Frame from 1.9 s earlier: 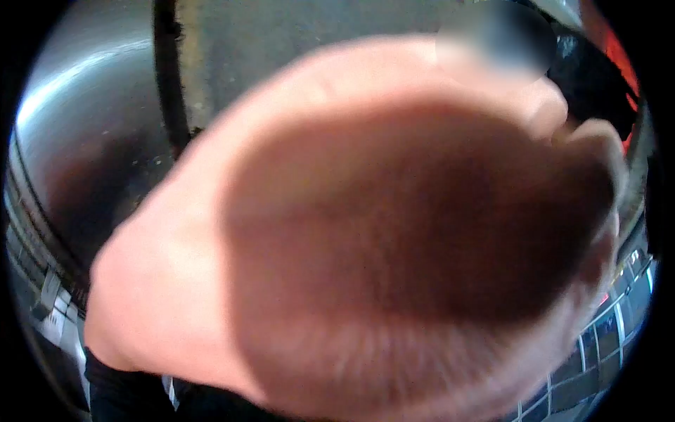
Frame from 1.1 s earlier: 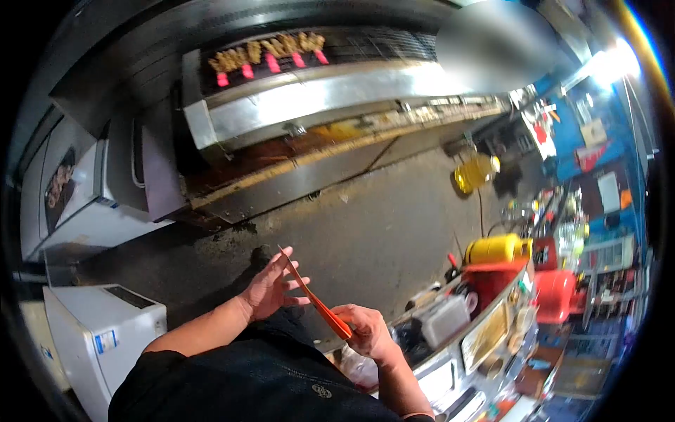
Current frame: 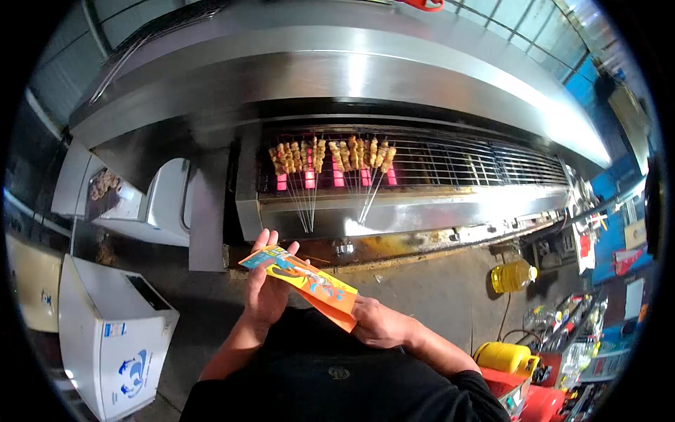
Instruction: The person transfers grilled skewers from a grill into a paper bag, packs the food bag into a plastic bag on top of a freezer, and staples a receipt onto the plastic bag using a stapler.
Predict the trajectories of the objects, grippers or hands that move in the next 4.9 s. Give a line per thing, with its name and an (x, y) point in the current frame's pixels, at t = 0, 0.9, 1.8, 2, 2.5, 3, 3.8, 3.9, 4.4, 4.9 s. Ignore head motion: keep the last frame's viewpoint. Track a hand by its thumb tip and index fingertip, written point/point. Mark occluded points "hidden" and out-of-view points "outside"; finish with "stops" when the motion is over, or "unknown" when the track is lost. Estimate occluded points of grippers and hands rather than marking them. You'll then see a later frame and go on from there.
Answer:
orange printed paper bag: (304, 283) (323, 293) (301, 314) (306, 315) (305, 316) (229, 291) (217, 276) (220, 278) (212, 276) (224, 287)
bunch of meat skewers: (363, 158) (363, 158) (363, 158) (363, 158) (363, 158) (363, 158) (363, 157) (364, 156) (373, 146) (361, 158)
left hand: (254, 266)/(267, 233) (292, 296)/(275, 248) (269, 323)/(256, 257) (271, 329)/(262, 263) (253, 296)/(269, 271) (181, 281)/(200, 259) (174, 254)/(195, 242) (176, 252)/(197, 241) (170, 255)/(192, 242) (178, 269)/(201, 253)
right hand: (352, 323)/(340, 314) (337, 332)/(316, 300) (319, 344)/(296, 319) (330, 345)/(305, 320) (317, 346)/(297, 313) (360, 273)/(367, 250) (367, 208)/(388, 195) (373, 209)/(390, 193) (381, 206)/(391, 192) (367, 205)/(355, 201)

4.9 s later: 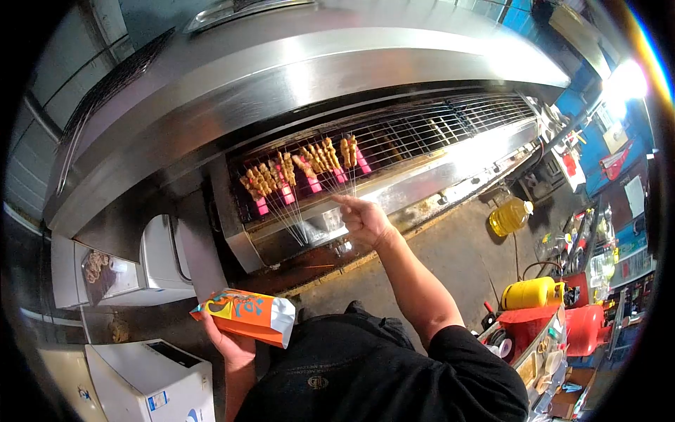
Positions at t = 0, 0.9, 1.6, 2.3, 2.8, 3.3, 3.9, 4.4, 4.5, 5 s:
orange printed paper bag: (248, 315) (253, 313) (251, 311) (240, 313) (222, 317) (221, 315) (226, 312) (226, 311) (223, 312) (229, 307)
left hand: (202, 314)/(217, 293) (205, 309)/(220, 290) (204, 307)/(219, 289) (194, 306)/(207, 287) (179, 309)/(194, 292) (178, 305)/(192, 288) (183, 300)/(198, 285) (182, 302)/(199, 286) (179, 302)/(197, 286) (184, 294)/(202, 279)
right hand: (347, 198)/(336, 198) (351, 193)/(353, 196) (354, 196)/(354, 196) (288, 234)/(306, 205) (305, 212)/(310, 195) (289, 213)/(279, 217) (289, 220)/(284, 227) (296, 226)/(297, 229) (304, 232)/(313, 228) (337, 216)/(342, 215)

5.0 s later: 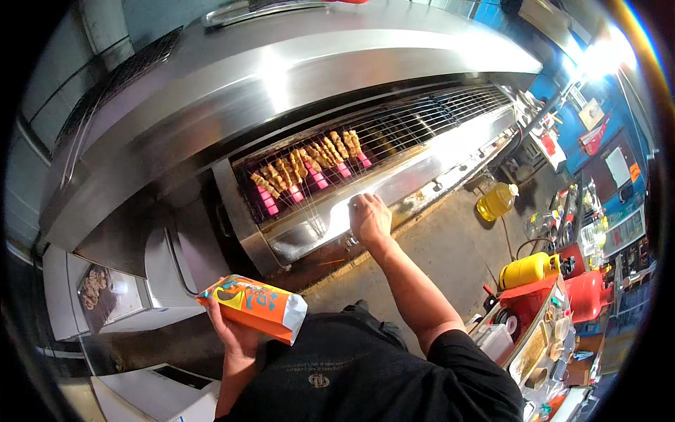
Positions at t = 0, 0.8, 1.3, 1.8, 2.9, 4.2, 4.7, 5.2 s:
orange printed paper bag: (256, 307) (256, 308) (279, 300) (290, 302) (292, 304) (276, 302) (285, 307) (281, 309)
bunch of meat skewers: (333, 151) (334, 149) (334, 148) (335, 150) (333, 151) (340, 134) (332, 149) (333, 149)
left hand: (208, 300)/(223, 282) (207, 306)/(221, 284) (228, 304)/(240, 282) (243, 310)/(253, 286) (244, 308)/(252, 284) (228, 303)/(239, 283) (236, 309)/(245, 286) (235, 313)/(244, 291)
right hand: (351, 206)/(356, 204) (359, 187)/(360, 191) (360, 183)/(361, 187) (366, 181)/(365, 189) (355, 195)/(354, 198) (371, 181)/(365, 175) (359, 187)/(348, 189) (343, 219)/(336, 225)

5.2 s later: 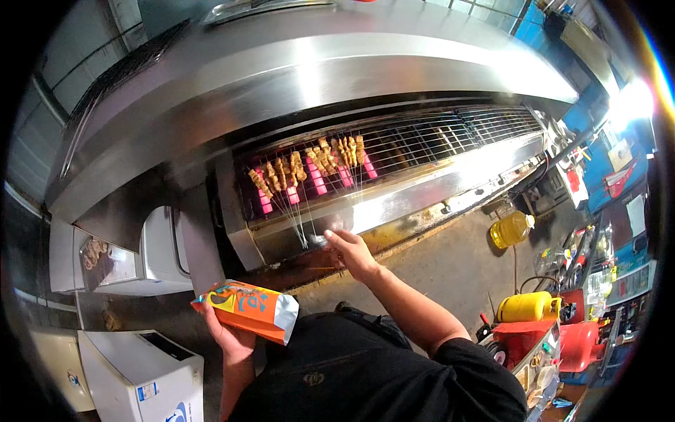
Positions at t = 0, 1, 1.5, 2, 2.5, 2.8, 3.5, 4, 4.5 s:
orange printed paper bag: (249, 310) (219, 305) (219, 304) (232, 302) (245, 308) (250, 310) (254, 310) (245, 310) (232, 305)
left hand: (203, 305)/(219, 285) (177, 294)/(195, 278) (175, 291)/(191, 277) (187, 292)/(203, 276) (199, 299)/(213, 281) (203, 303)/(217, 284) (206, 303)/(220, 284) (199, 300)/(214, 283) (187, 296)/(202, 278)
right hand: (329, 232)/(324, 235) (318, 215)/(324, 194) (298, 218)/(287, 219) (306, 216)/(298, 218) (312, 215)/(309, 215) (315, 214)/(310, 217) (317, 216)/(314, 216) (299, 222)/(299, 225) (327, 229)/(339, 217)

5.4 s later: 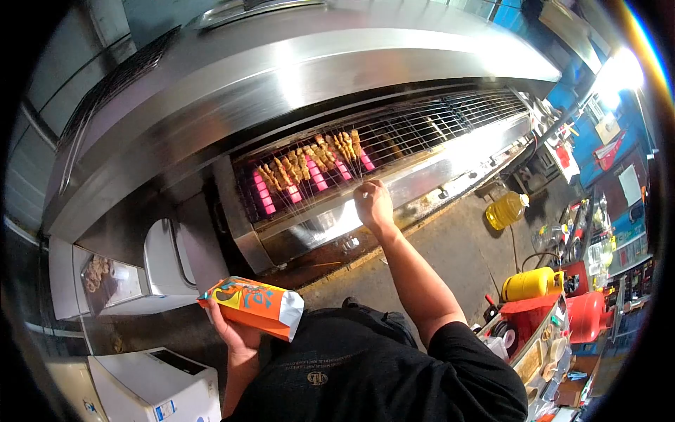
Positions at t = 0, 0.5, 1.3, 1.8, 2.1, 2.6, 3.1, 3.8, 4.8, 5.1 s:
orange printed paper bag: (255, 306) (259, 307) (259, 306) (259, 305) (259, 303) (260, 302) (265, 295) (273, 299) (262, 315) (262, 312)
left hand: (209, 301)/(222, 284) (211, 302)/(224, 283) (211, 302)/(223, 283) (210, 300)/(225, 281) (209, 297)/(224, 278) (211, 298)/(224, 280) (218, 289)/(237, 270) (223, 295)/(239, 273) (214, 315)/(228, 293) (213, 312)/(227, 289)
right hand: (358, 190)/(359, 192) (353, 193)/(349, 194) (363, 197)/(366, 198) (363, 192)/(371, 193) (364, 188)/(360, 191) (370, 190)/(374, 185) (520, 341)/(496, 219) (490, 349)/(497, 304) (364, 191)/(371, 174) (373, 186)/(378, 172)

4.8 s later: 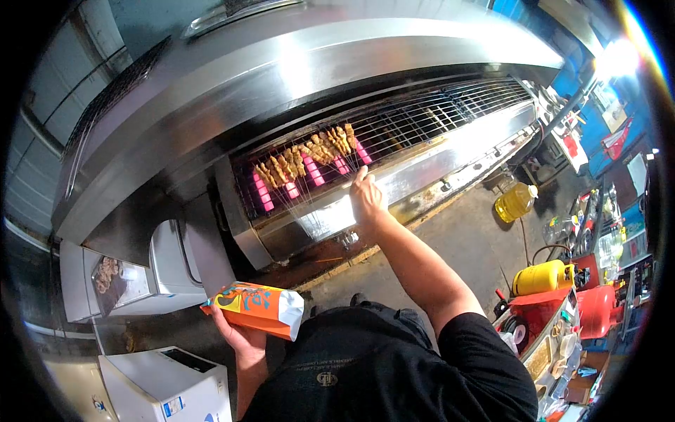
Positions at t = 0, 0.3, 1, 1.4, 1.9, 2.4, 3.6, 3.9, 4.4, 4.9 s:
orange printed paper bag: (257, 309) (257, 306) (258, 300) (264, 295) (266, 293) (256, 294) (231, 302) (230, 301) (237, 300) (244, 299)
left hand: (210, 308)/(225, 288) (209, 305)/(224, 284) (211, 299)/(226, 278) (214, 292)/(229, 272) (219, 289)/(232, 270) (209, 291)/(224, 273) (187, 295)/(200, 278) (187, 295)/(200, 278) (192, 294)/(206, 276) (199, 296)/(212, 277)
right hand: (359, 186)/(366, 168) (368, 180)/(373, 166) (349, 190)/(342, 192) (350, 185)/(353, 194) (345, 192)/(346, 199) (335, 215)/(335, 220) (293, 204)/(284, 207) (295, 210)/(287, 213) (296, 210)/(297, 219) (303, 215)/(307, 227)

